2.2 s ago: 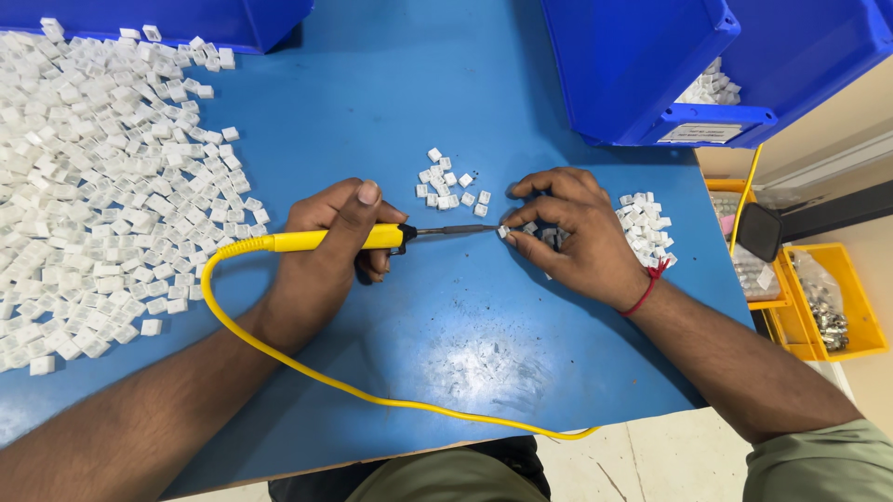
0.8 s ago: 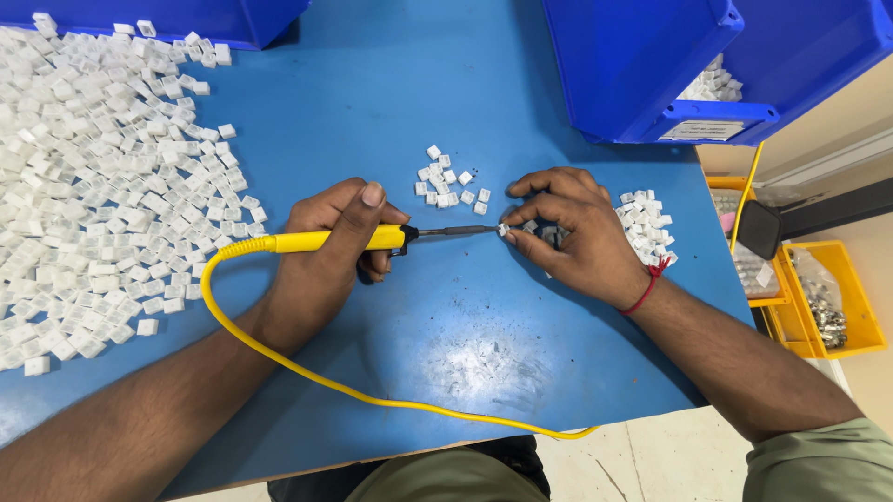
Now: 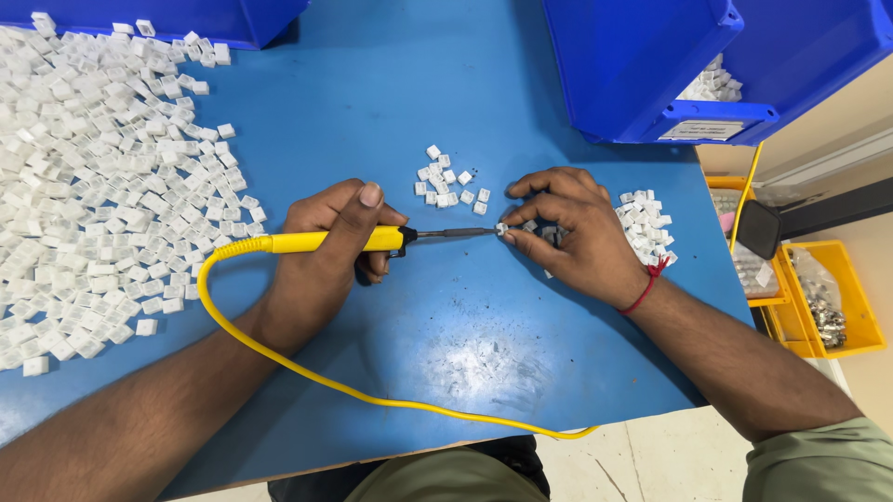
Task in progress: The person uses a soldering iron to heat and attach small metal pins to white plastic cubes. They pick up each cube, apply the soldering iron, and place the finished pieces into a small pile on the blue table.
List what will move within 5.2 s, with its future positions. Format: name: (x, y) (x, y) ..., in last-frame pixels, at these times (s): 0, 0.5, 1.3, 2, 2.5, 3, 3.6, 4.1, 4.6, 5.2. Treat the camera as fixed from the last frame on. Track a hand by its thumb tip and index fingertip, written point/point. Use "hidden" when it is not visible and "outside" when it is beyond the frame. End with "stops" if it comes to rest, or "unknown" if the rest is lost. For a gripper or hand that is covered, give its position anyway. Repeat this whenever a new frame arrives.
small white plastic cube: (501, 229) (502, 228) (500, 228) (484, 214) stops
small white plastic cube: hidden hidden hidden (519, 217) (498, 231) stops
left hand: (369, 188)/(398, 229) (373, 188)/(401, 229) (348, 179)/(383, 215) (349, 178)/(384, 214) (356, 183)/(389, 221) (367, 189)/(395, 229) (370, 189)/(398, 227) (370, 189)/(399, 229) (366, 186)/(396, 227) (345, 171)/(386, 214)
right hand: (505, 243)/(509, 230) (507, 241)/(510, 229) (505, 246)/(514, 225) (528, 228)/(528, 211) (506, 244)/(506, 230) (508, 240)/(508, 231) unknown

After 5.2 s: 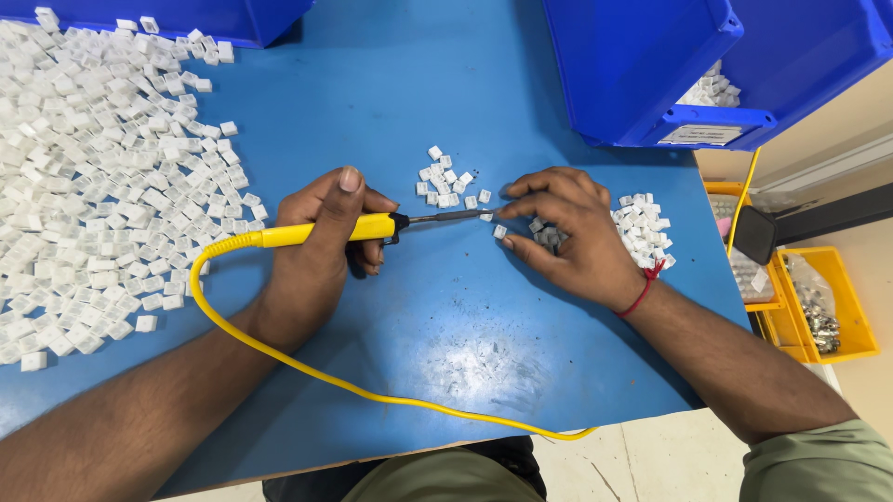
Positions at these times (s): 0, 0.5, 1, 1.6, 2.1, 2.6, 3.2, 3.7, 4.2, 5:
small white plastic cube: (500, 231) (499, 234) (501, 233) (501, 233) (501, 231) (487, 217) (467, 197) hidden hidden hidden
small white plastic cube: hidden hidden hidden hidden hidden hidden hidden (528, 222) (512, 230) (505, 238)
left hand: (348, 173)/(388, 215) (350, 176)/(388, 216) (365, 183)/(398, 227) (367, 184)/(399, 226) (368, 186)/(400, 228) (372, 187)/(400, 229) (337, 172)/(380, 213) (343, 171)/(383, 213) (343, 173)/(383, 214) (368, 188)/(401, 230)

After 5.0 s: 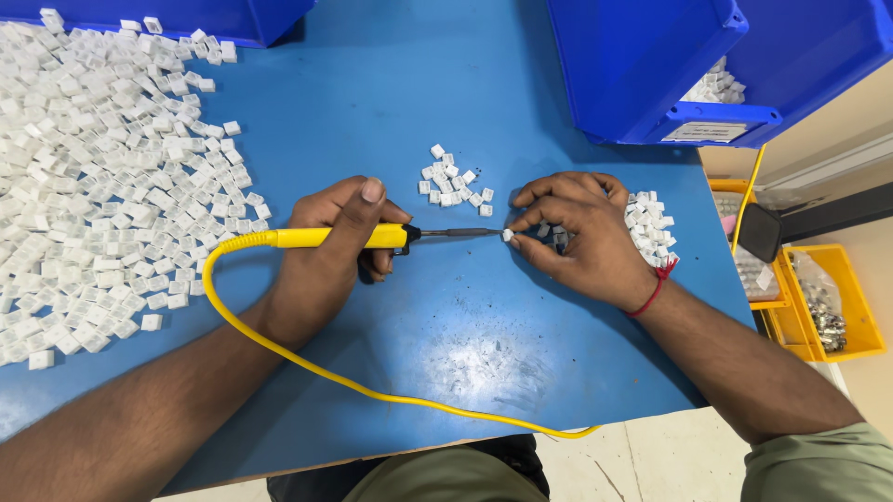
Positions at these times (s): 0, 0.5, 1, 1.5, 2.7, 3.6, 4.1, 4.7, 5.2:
yellow soldering iron: (382, 236) (386, 238) (386, 239) (371, 220) (380, 237) (374, 228) (378, 210) (378, 217) (371, 214)
small white plastic cube: (508, 234) (507, 234) (508, 233) (505, 232) hidden (504, 231) (467, 217) stops
left hand: (371, 184)/(404, 227) (378, 188)/(406, 230) (378, 190)/(405, 232) (345, 169)/(387, 209) (370, 182)/(399, 227) (352, 174)/(388, 217) (343, 167)/(382, 199) (349, 173)/(386, 203) (342, 168)/(382, 201)

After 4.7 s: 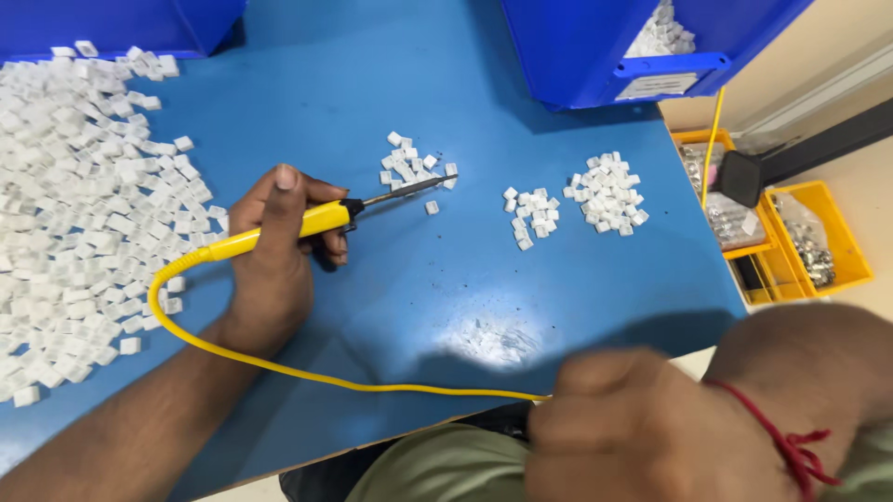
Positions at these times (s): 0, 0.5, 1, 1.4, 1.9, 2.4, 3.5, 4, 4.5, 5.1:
yellow soldering iron: (325, 216) (318, 213) (317, 214) (330, 233) (338, 234) (340, 235) (328, 223) (333, 233) (336, 235) (324, 224)
small white plastic cube: hidden hidden (464, 216) (468, 211) (469, 212) (469, 213) (466, 213) (467, 211) (457, 202) (443, 190)
left hand: (284, 175)/(335, 201) (276, 170)/(330, 199) (281, 170)/(332, 199) (309, 190)/(342, 220) (319, 195)/(352, 224) (321, 196)/(357, 225) (305, 181)/(343, 210) (315, 192)/(349, 222) (319, 195)/(353, 225) (297, 181)/(338, 212)
right hand: (568, 501)/(606, 463) (497, 231)/(505, 184) (466, 231)/(457, 208) (477, 221)/(466, 206) stops

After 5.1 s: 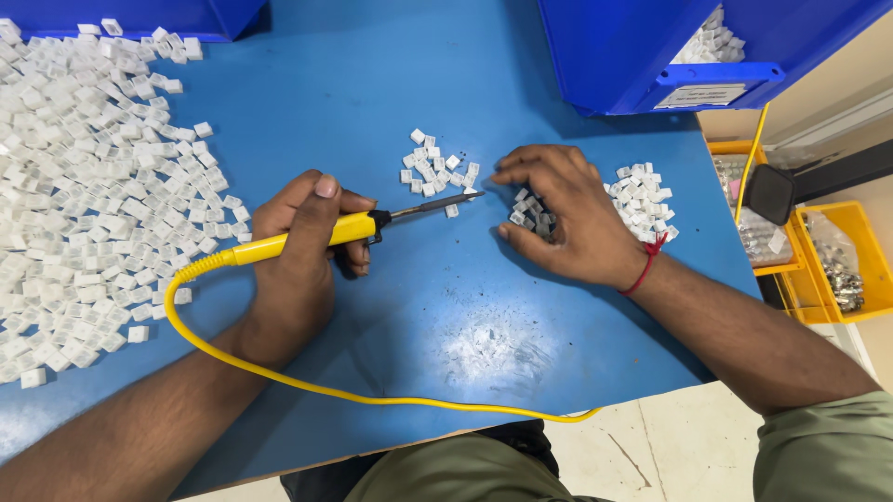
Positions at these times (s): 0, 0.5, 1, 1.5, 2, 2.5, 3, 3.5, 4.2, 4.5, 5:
yellow soldering iron: (352, 227) (349, 224) (347, 227) (349, 239) (348, 241) (349, 223) (355, 231) (370, 237) (369, 236) (361, 227) (365, 230)
small white plastic cube: (516, 218) (498, 220) (487, 223) (482, 222) (482, 222) (487, 219) (499, 219) (502, 216) (503, 215) (492, 174) (493, 171)
left hand: (327, 182)/(366, 214) (325, 179)/(363, 211) (326, 182)/(362, 215) (340, 193)/(365, 230) (336, 191)/(369, 229) (320, 173)/(362, 210) (321, 187)/(363, 215) (349, 190)/(385, 225) (348, 188)/(383, 222) (330, 180)/(373, 210) (333, 184)/(377, 215)
right hand: (507, 233)/(500, 193) (513, 231)/(511, 219) (498, 237)/(495, 220) (492, 234)/(490, 221) (493, 234)/(490, 222) (496, 233)/(499, 216) (510, 233)/(505, 216) (512, 228)/(511, 219) (516, 229)/(516, 212) (525, 240)/(522, 199) (526, 224)/(525, 207)

